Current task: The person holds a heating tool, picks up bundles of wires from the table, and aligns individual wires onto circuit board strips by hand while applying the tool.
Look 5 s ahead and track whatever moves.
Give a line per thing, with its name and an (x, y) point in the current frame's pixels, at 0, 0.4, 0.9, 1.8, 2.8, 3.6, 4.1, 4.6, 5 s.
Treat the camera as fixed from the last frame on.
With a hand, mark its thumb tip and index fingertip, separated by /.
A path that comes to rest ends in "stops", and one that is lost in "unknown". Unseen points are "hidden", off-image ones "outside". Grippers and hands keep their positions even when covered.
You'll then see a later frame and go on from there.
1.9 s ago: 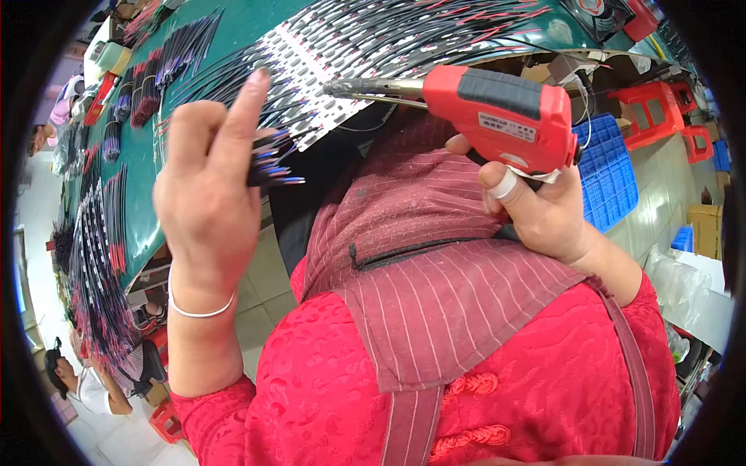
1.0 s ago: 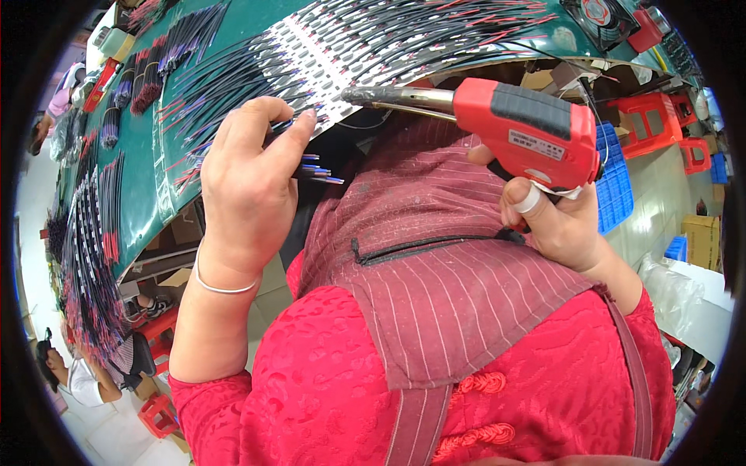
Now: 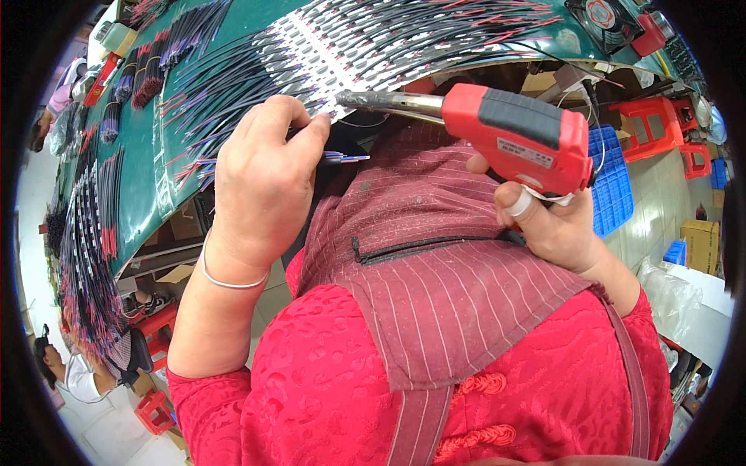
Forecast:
red soldering gun: (516, 136) (511, 138) (508, 140) (519, 138) (511, 142) (508, 143) (532, 137) (516, 141) (513, 140)
small bunch of purple-tipped black wires: (323, 158) (325, 152) (327, 153) (328, 152) (299, 160) (302, 158) (304, 158) (301, 166) (298, 162)

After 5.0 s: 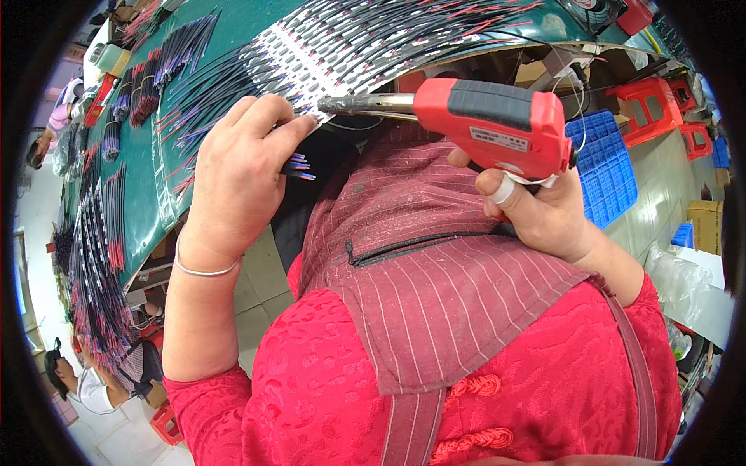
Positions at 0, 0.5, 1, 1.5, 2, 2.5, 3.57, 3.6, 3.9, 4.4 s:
red soldering gun: (492, 126) (483, 127) (499, 121) (507, 122) (484, 116) (469, 111) (479, 114) (478, 114) (466, 114) (457, 115)
small bunch of purple-tipped black wires: (287, 167) (284, 158) (283, 158) (278, 169) (276, 150) (276, 131) (285, 141) (286, 141) (288, 141) (294, 139)
left hand: (273, 149)/(310, 120) (276, 146)/(309, 119) (275, 147)/(307, 119) (272, 144)/(301, 118) (262, 139)/(296, 110) (271, 128)/(297, 110) (268, 140)/(301, 106) stops
right hand: (478, 183)/(469, 145) (470, 184)/(464, 145) (481, 181)/(472, 143) (490, 177)/(480, 144) (472, 172)/(460, 137) (459, 167)/(449, 129) (468, 169)/(461, 130) (468, 170)/(461, 130) (457, 169)/(449, 131) (452, 171)/(447, 144)

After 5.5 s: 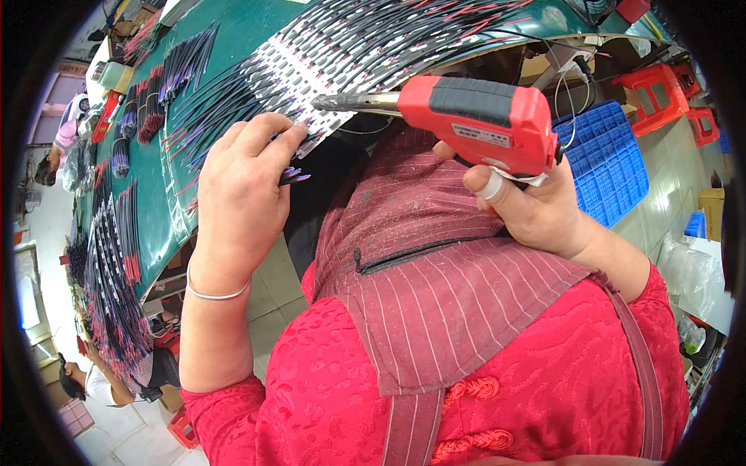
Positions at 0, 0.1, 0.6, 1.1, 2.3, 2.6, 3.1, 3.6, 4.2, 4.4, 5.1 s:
red soldering gun: (476, 122) (471, 124) (465, 122) (457, 124) (460, 126) (467, 124) (472, 124) (492, 119) (521, 56) (529, 56) (532, 42)
small bunch of purple-tipped black wires: (286, 176) (286, 179) (286, 161) (297, 161) (304, 166) (302, 164) (299, 167) (292, 189) (247, 207) (260, 215) (271, 202)
left hand: (275, 158)/(301, 129) (278, 158)/(305, 130) (277, 154)/(303, 128) (282, 157)/(306, 125) (280, 160)/(307, 123) (280, 159)/(306, 121) (280, 162)/(304, 124) (267, 174)/(297, 133) (223, 195)/(249, 141) (225, 182)/(254, 125) (252, 184)/(270, 136)
right hand: (467, 179)/(458, 139) (464, 179)/(455, 139) (458, 178)/(448, 138) (455, 183)/(449, 155) (455, 183)/(451, 155) (457, 181)/(451, 147) (465, 182)/(455, 140) (478, 179)/(466, 138) (516, 101)/(486, 74) (526, 94)/(496, 71) (537, 72)/(498, 59)

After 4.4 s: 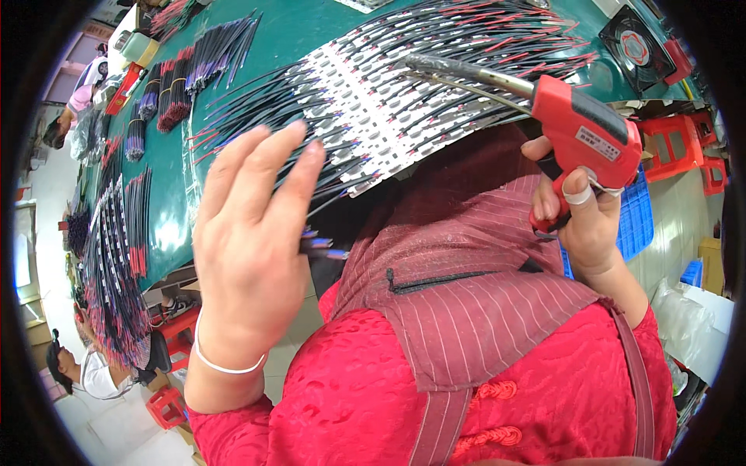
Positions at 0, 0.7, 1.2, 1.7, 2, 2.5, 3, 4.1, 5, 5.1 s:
red soldering gun: (586, 130) (590, 115) (605, 76) (602, 89) (601, 88) (609, 97) (620, 92) (559, 24) (553, 22) (553, 21)
small bunch of purple-tipped black wires: (305, 245) (309, 225) (164, 193) (170, 223) (164, 199) (227, 27) hidden hidden hidden hidden
white circuit board panel with wires: (375, 103) (375, 103) (375, 103) (375, 103) (375, 103) (375, 103) (387, 89) (336, 107) (339, 116) (339, 116)
few red-tipped black wires: hidden hidden hidden hidden hidden hidden hidden (405, 31) (395, 45) (397, 45)
left hand: (266, 204)/(307, 147) (289, 203)/(315, 156) (182, 166)/(192, 144) (166, 203)/(168, 181) (167, 175)/(167, 151) (222, 36)/(230, 17) (359, 114)/(331, 53) (313, 61)/(326, 17) (323, 85)/(326, 49) (325, 86)/(329, 50)
right hand: (578, 171)/(551, 133) (591, 150)/(552, 119) (614, 100)/(576, 77) (610, 107)/(576, 86) (611, 108)/(576, 86) (621, 122)/(584, 99) (631, 113)/(592, 88) (576, 36)/(536, 20) (571, 34)/(530, 19) (570, 33)/(530, 18)

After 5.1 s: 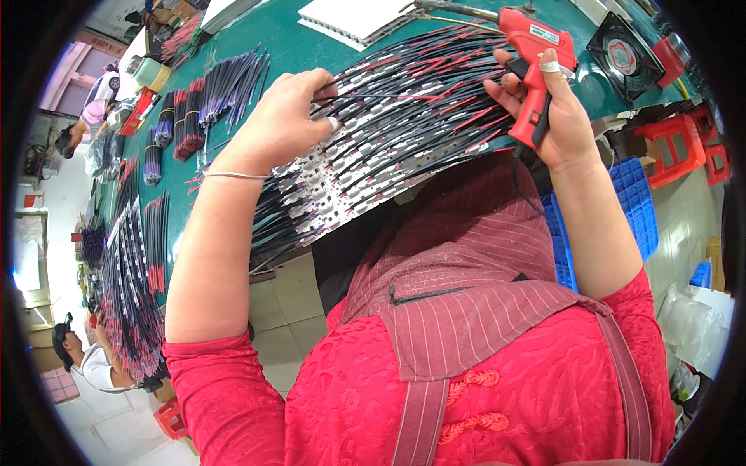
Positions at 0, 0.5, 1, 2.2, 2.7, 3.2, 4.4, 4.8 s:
white circuit board panel with wires: (337, 157) (337, 157) (337, 157) (337, 157) (337, 157) (338, 148) (349, 135) (349, 135)
few red-tipped black wires: (390, 82) (383, 89) (271, 88) hidden hidden hidden hidden hidden
few red-tipped black wires: hidden hidden hidden hidden hidden hidden (388, 90) (400, 105)
left hand: (327, 124)/(330, 89) (327, 117)/(333, 91) (288, 85)/(292, 80) (268, 121)/(271, 75) (297, 146)/(283, 108) (376, 198)/(354, 127) (365, 158)/(366, 136) (368, 155)/(370, 139)

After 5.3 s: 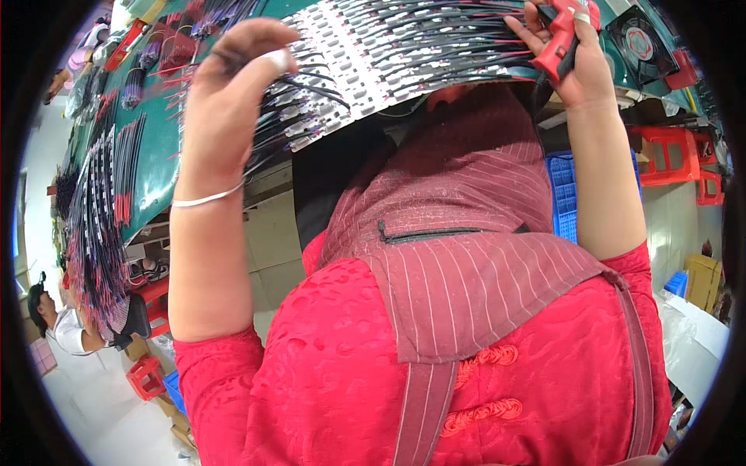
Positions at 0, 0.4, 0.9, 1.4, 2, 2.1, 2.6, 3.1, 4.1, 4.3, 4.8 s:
red soldering gun: (571, 17) (571, 21) (572, 19) (565, 15) (578, 11) (605, 15) outside stops
white circuit board panel with wires: (344, 61) (344, 61) (344, 61) (347, 58) (344, 67) (358, 64) (370, 60) stops
few red-tipped black wires: (259, 70) (236, 123) hidden hidden hidden hidden hidden hidden hidden hidden hidden
handful of purple-tipped black wires: hidden hidden hidden hidden (247, 3) (247, 3) (247, 3) (247, 3) outside outside outside
left hand: (286, 62)/(293, 44) (213, 122)/(214, 100) (346, 130)/(330, 59) (322, 136)/(310, 74) (315, 71)/(291, 26) (324, 68)/(298, 21) (339, 68)/(313, 20) (256, 7)/outside (251, 4)/(243, 2) stops
right hand: (585, 12)/outside (585, 12)/outside (582, 11)/outside (586, 14)/outside (594, 21)/(556, 0) (619, 26)/(582, 3) (573, 11)/outside (580, 18)/outside stops

